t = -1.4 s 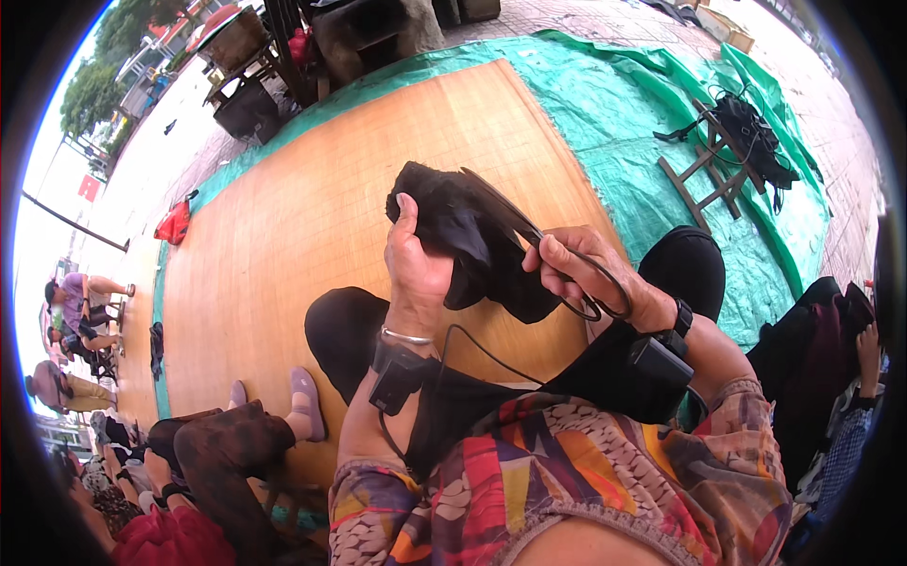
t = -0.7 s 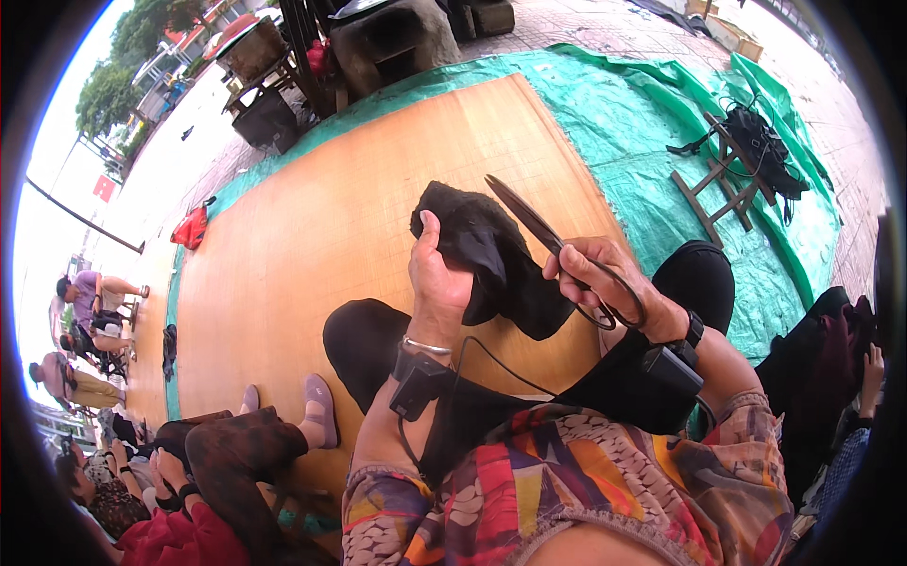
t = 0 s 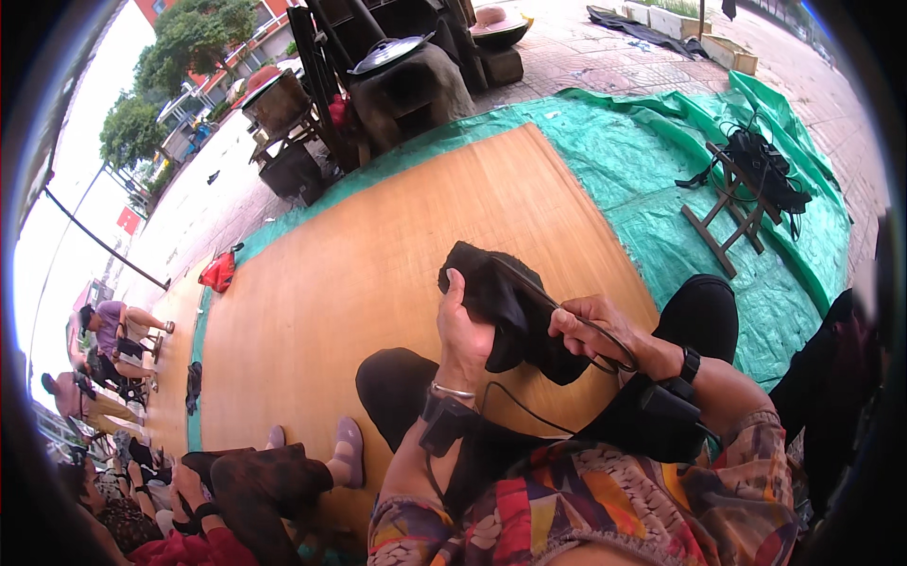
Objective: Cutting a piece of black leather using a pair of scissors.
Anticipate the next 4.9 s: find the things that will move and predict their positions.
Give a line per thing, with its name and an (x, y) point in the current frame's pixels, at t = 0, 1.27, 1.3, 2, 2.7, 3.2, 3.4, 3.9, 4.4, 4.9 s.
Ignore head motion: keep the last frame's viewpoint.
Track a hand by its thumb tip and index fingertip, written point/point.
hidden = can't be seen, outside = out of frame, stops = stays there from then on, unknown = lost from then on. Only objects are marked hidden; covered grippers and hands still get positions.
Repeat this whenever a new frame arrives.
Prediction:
large metal scissors: (558, 310) (557, 319) (554, 319) (552, 313) (556, 311) (553, 319) (573, 299) (570, 306) (576, 297) (585, 286)
left hand: (452, 268)/(479, 256) (480, 270)/(493, 260) (472, 270)/(485, 261) (473, 267)/(488, 263) (469, 266)/(491, 261) (453, 274)/(478, 264) (462, 260)/(481, 248) (456, 265)/(479, 256) (451, 265)/(471, 254) (444, 266)/(468, 251)
right hand: (554, 311)/(558, 338) (547, 312)/(553, 339) (542, 312)/(549, 339) (539, 309)/(551, 339) (544, 306)/(554, 336) (539, 316)/(551, 347) (569, 297)/(572, 327) (573, 303)/(572, 336) (583, 290)/(573, 327) (597, 278)/(580, 319)

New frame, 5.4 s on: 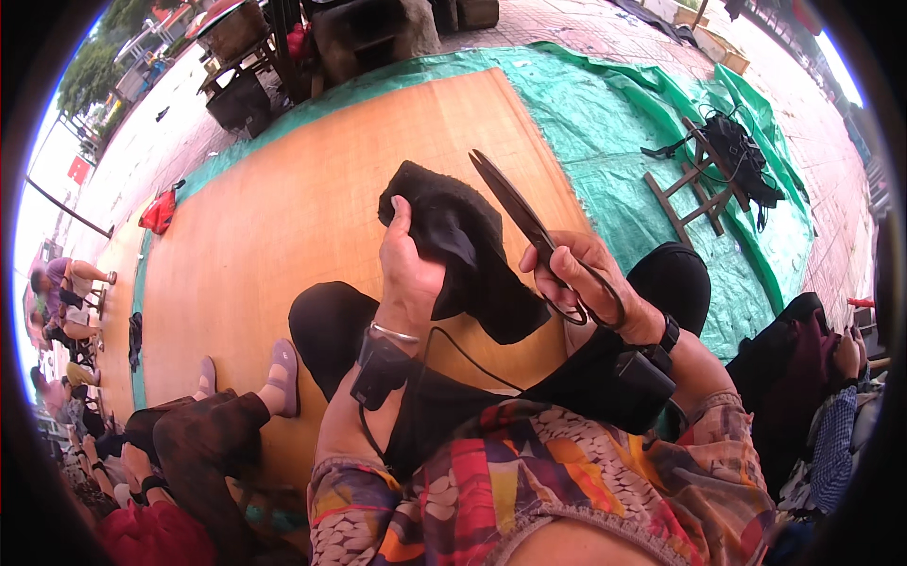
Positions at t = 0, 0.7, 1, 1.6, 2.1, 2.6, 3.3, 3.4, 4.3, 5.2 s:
piece of black leather: (462, 248) (461, 254) (460, 250) (456, 257) (453, 256) (449, 257) (451, 263) stops
large metal scissors: (544, 243) (529, 258) (529, 253) (529, 259) (530, 254) (555, 232) (575, 219) (541, 244) (534, 255) (527, 259)
left hand: (396, 194)/(425, 183) (446, 209)/(438, 186) (439, 202)/(429, 181) (439, 214)/(428, 191) (439, 214)/(426, 194) (433, 214)/(419, 194) (439, 221)/(427, 200) (438, 221)/(426, 200) (429, 215)/(418, 196) (430, 220)/(426, 193)
right hand: (558, 247)/(533, 278) (537, 254)/(528, 290) (543, 252)/(528, 287) (541, 242)/(524, 288) (546, 246)/(534, 291) (573, 225)/(546, 266) (599, 194)/(558, 243) (560, 232)/(538, 278) (542, 242)/(535, 288) (536, 246)/(531, 295)

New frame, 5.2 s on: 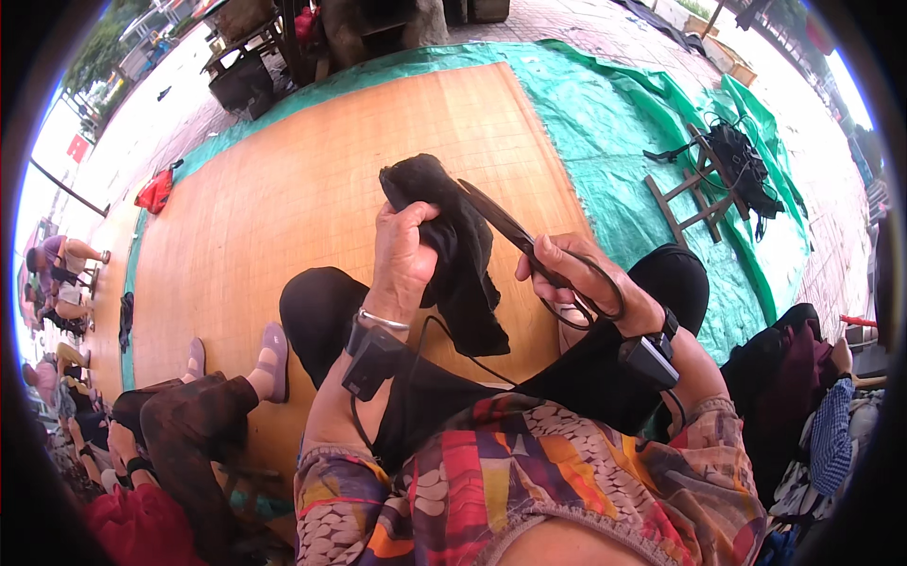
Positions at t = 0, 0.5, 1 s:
right hand: (542, 236)/(533, 286) (522, 264)/(542, 268) (508, 269)/(535, 253)

